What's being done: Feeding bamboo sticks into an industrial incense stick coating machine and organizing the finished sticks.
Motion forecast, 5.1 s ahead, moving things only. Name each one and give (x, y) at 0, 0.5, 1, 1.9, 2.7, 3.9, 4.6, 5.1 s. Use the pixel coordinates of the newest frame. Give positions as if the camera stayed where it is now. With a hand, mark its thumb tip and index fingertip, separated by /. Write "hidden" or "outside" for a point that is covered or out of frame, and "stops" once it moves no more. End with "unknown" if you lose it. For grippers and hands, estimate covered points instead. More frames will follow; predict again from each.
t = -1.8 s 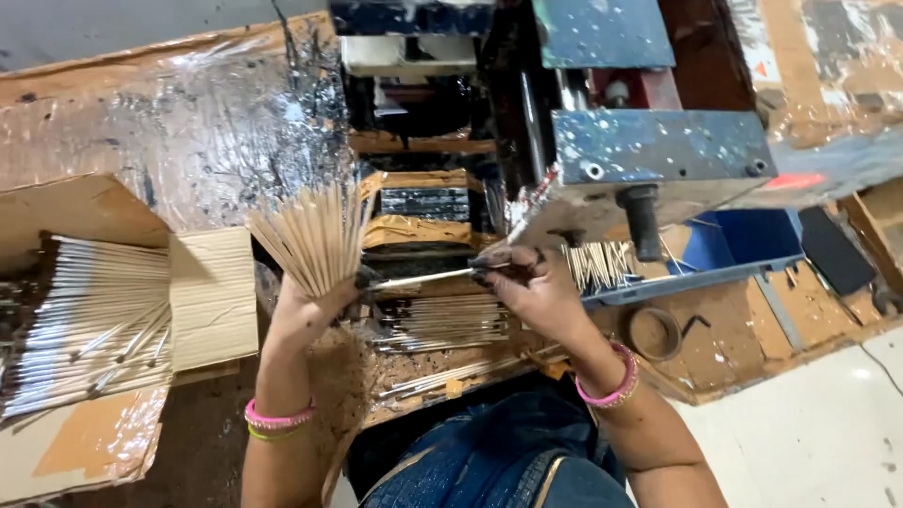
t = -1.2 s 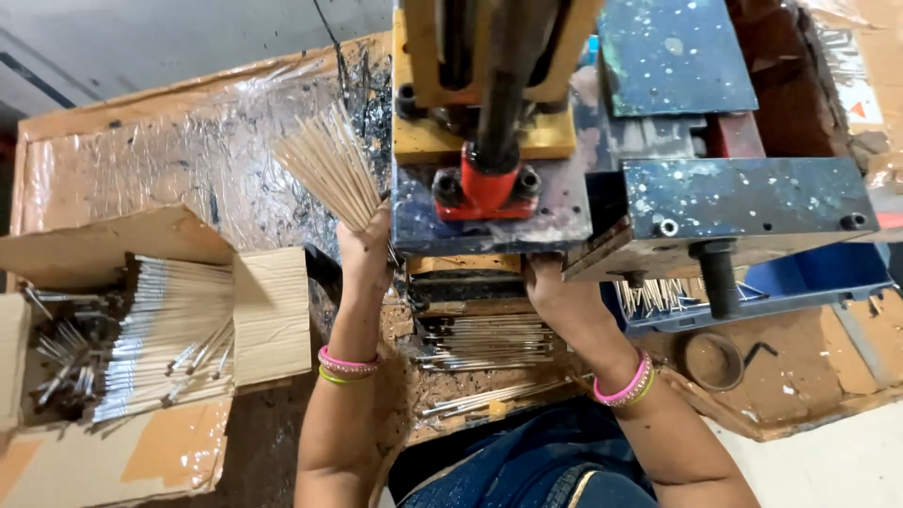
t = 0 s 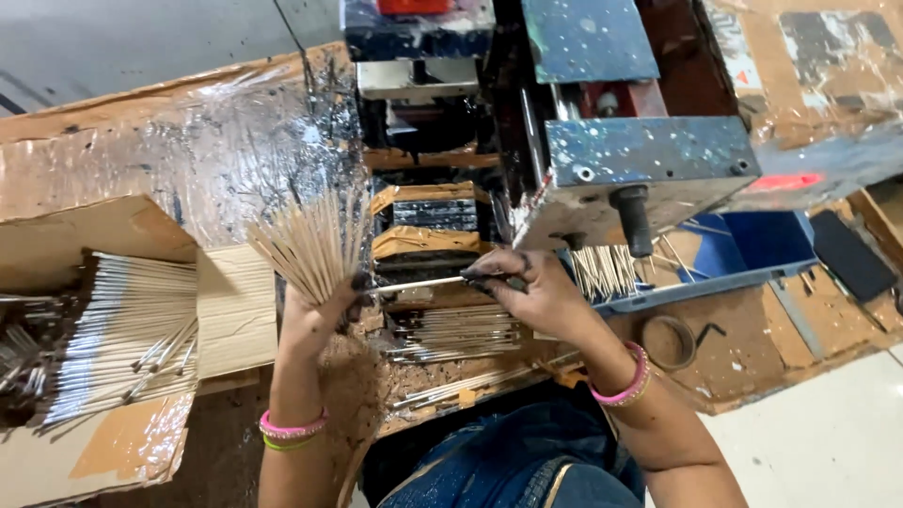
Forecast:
bundle of wooden sticks: (313, 250) (282, 156) (281, 164) (281, 209) (289, 166) (270, 176) (299, 150) (265, 313)
thin wooden stick: (420, 284) (403, 190) hidden hidden hidden hidden hidden hidden
left hand: (360, 283)/(362, 273) (338, 187)/(338, 190) (331, 193)/(325, 192) (341, 239)/(342, 243) (344, 194)/(347, 200) (333, 205)/(337, 216) (349, 177)/(355, 182) (316, 310)/(313, 301)
right hand: (484, 282)/(473, 270) (490, 230)/(480, 202) (487, 211)/(475, 187) (470, 263)/(456, 246) (492, 210)/(486, 187) (466, 206)/(462, 189) (508, 204)/(500, 177) (590, 263)/(601, 254)

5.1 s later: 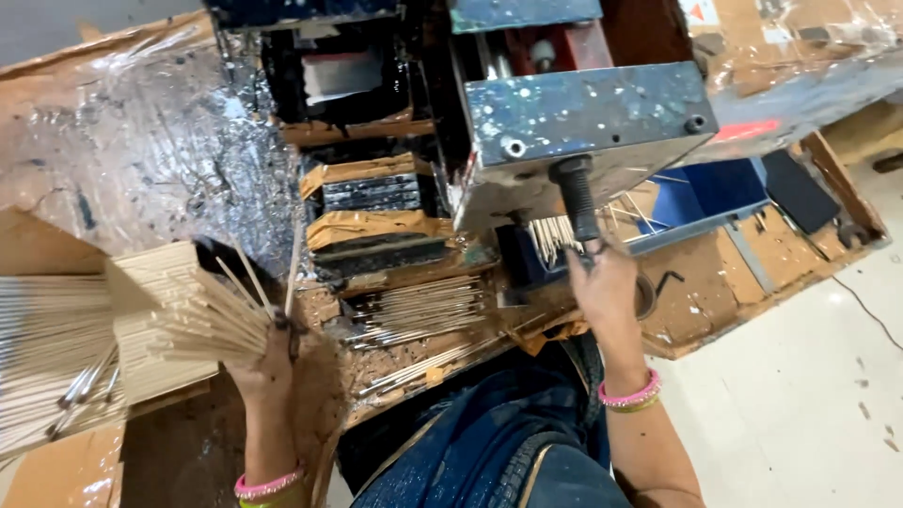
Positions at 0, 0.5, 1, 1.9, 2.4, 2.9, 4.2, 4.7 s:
bundle of wooden sticks: (219, 322) (219, 201) (249, 137) (387, 306) (219, 137) (235, 145) (250, 142) (255, 130)
thin wooden stick: hidden hidden hidden (452, 297) (362, 176) hidden hidden hidden
thin wooden stick: hidden hidden hidden hidden hidden hidden (376, 175) (348, 168)
left hand: (276, 315)/(272, 305) (292, 231)/(299, 235) (309, 173)/(311, 175) (381, 319)/(389, 294) (288, 176)/(298, 180) (297, 175)/(304, 188) (305, 175)/(317, 168) (312, 166)/(320, 181)
right hand: (562, 251)/(573, 242) (452, 244)/(431, 223) (468, 224)/(462, 208) (501, 287)/(495, 256) (443, 186)/(412, 169) (465, 208)/(463, 195) (454, 179)/(431, 162) (463, 191)/(475, 182)

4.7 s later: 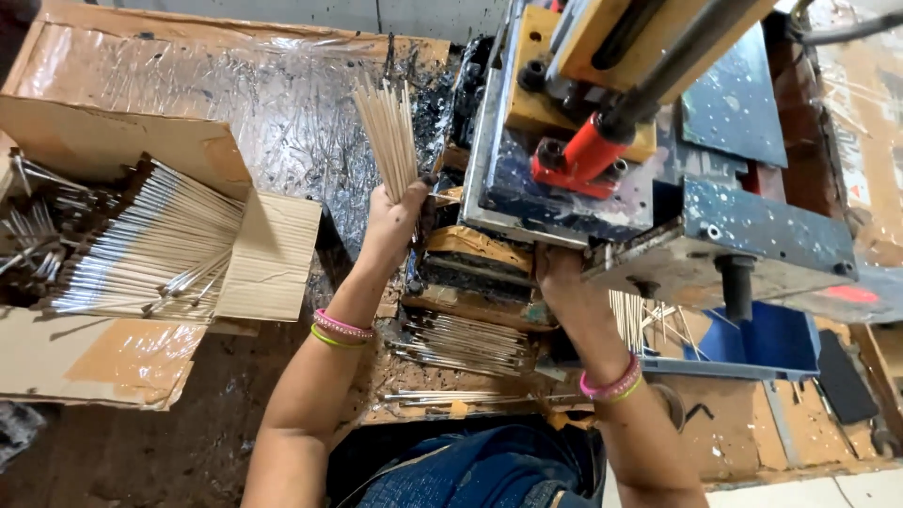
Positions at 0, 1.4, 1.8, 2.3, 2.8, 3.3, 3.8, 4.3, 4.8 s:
bundle of wooden sticks: (391, 141) (385, 136) (384, 142) (290, 246) (371, 220) (380, 139) (366, 146) (398, 315) (363, 153)
thin wooden stick: hidden hidden hidden hidden (459, 286) (478, 206) hidden hidden hidden
left hand: (423, 185)/(423, 200) (423, 177)/(428, 179) (419, 182)/(423, 185) (341, 274)/(343, 268) (402, 262)/(411, 260) (421, 176)/(422, 187) (404, 179)/(404, 193) (413, 337)/(411, 335) (406, 191)/(403, 204)
right hand: (543, 252)/(553, 248) (542, 246)/(524, 217) (542, 252)/(540, 228) (620, 323)/(629, 307) (526, 300)/(520, 285) (541, 256)/(532, 222) (559, 243)/(552, 216) (554, 341)/(558, 320) (528, 246)/(514, 221)

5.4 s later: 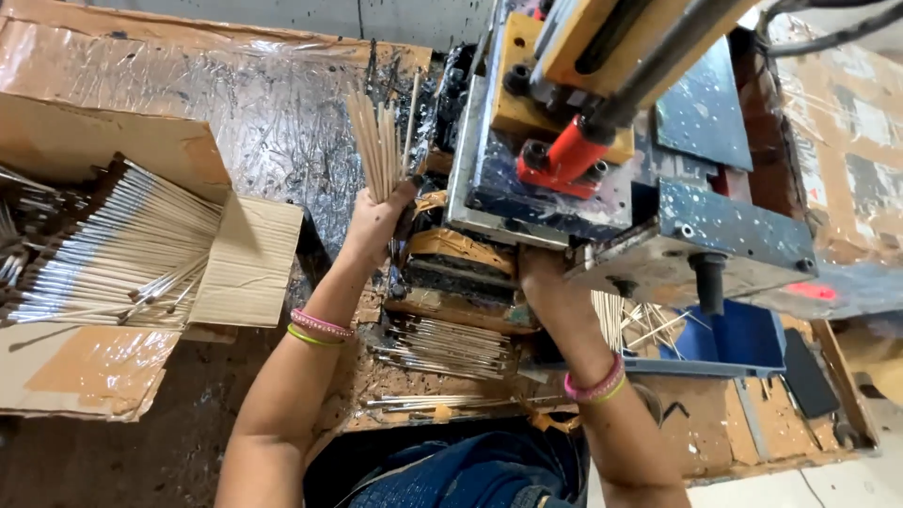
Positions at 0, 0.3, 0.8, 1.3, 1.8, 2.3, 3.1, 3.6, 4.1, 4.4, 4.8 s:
bundle of wooden sticks: (377, 147) (335, 200) (432, 344) (374, 149) (387, 155) (284, 314) (351, 153) (376, 155) (291, 263) (444, 335) (340, 201)
thin wooden stick: hidden hidden (500, 340) (465, 212) hidden hidden hidden hidden hidden hidden hidden
thin wooden stick: hidden hidden hidden hidden hidden hidden hidden hidden hidden (491, 329) (452, 255)
left hand: (413, 191)/(409, 200) (376, 224)/(386, 235) (431, 347)/(430, 345) (405, 189)/(407, 200) (420, 194)/(415, 203) (318, 323)/(314, 312) (392, 192)/(392, 214) (412, 189)/(407, 210) (340, 287)/(344, 289) (445, 348)/(443, 348) (391, 232)/(394, 242)
right hand: (531, 252)/(527, 228) (535, 250)/(541, 237) (546, 340)/(542, 315) (532, 240)/(512, 218) (539, 262)/(536, 237) (597, 314)/(607, 299) (518, 240)/(497, 220) (541, 260)/(537, 237) (603, 309)/(609, 300) (523, 338)/(519, 312) (517, 274)/(510, 257)

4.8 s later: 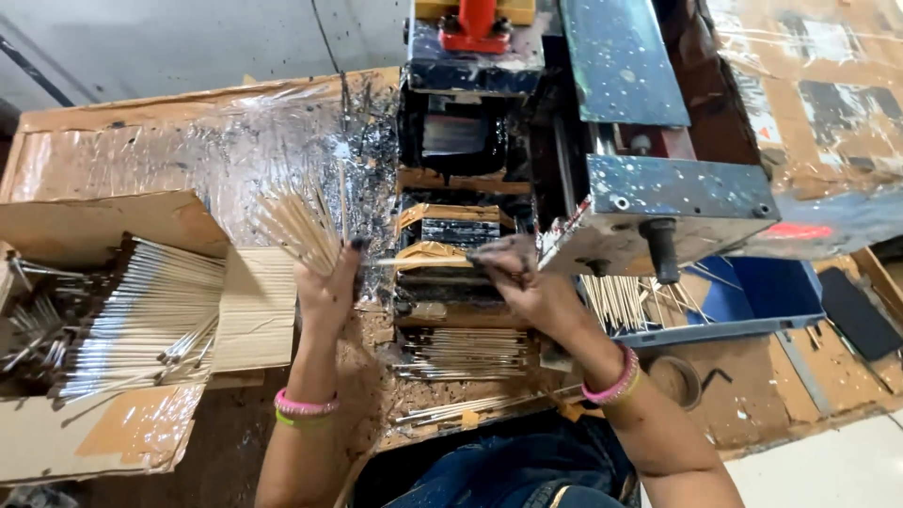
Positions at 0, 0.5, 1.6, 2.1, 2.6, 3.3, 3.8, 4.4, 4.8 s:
bundle of wooden sticks: (301, 230) (338, 173) (385, 290) (329, 144) (323, 160) (432, 285) (328, 137) (336, 163) (297, 327)
thin wooden stick: hidden hidden (464, 311) (424, 195) hidden hidden hidden hidden hidden
thin wooden stick: hidden hidden hidden hidden hidden (480, 290) (419, 191) (429, 186) hidden
left hand: (357, 249)/(362, 259) (377, 195)/(373, 216) (402, 319)/(397, 332) (372, 175)/(375, 184) (354, 190)/(365, 199) (423, 314)/(422, 320) (365, 177)/(364, 191) (372, 199)/(376, 216) (339, 335)/(348, 335)
right hand: (490, 267)/(478, 251) (508, 245)/(505, 230) (530, 302)/(525, 292) (497, 230)/(479, 204) (487, 214)/(489, 203) (526, 277)/(525, 261) (481, 219)/(461, 194) (501, 204)/(505, 189) (588, 296)/(599, 278)

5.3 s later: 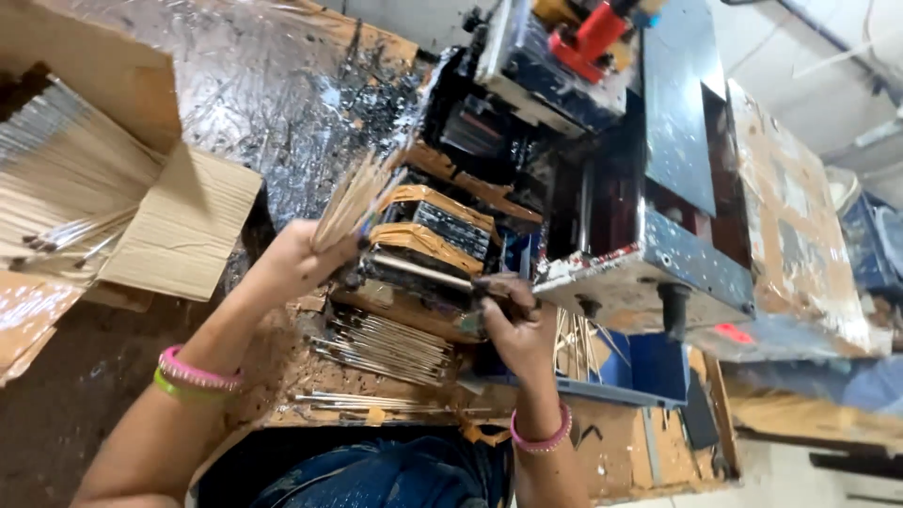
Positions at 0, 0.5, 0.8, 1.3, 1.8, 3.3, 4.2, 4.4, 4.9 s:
bundle of wooden sticks: (350, 202) (363, 125) (364, 121) (265, 289) (367, 183) (383, 350) (374, 141) (369, 141) (252, 275)
thin wooden stick: (423, 272) (433, 209) hidden hidden hidden hidden hidden hidden hidden
left hand: (357, 247)/(350, 264) (387, 173)/(382, 187) (380, 170)/(379, 188) (295, 314)/(303, 317) (377, 231)/(371, 245) (387, 344)/(386, 339) (389, 185)/(388, 193) (375, 189)/(384, 195) (305, 294)/(302, 298)
right hand: (486, 299)/(484, 281) (477, 257)/(474, 228) (479, 247)/(479, 229) (536, 346)/(549, 328) (488, 294)/(485, 278) (476, 350)/(476, 331) (504, 276)/(505, 271) (523, 263)/(528, 249) (538, 359)/(544, 346)

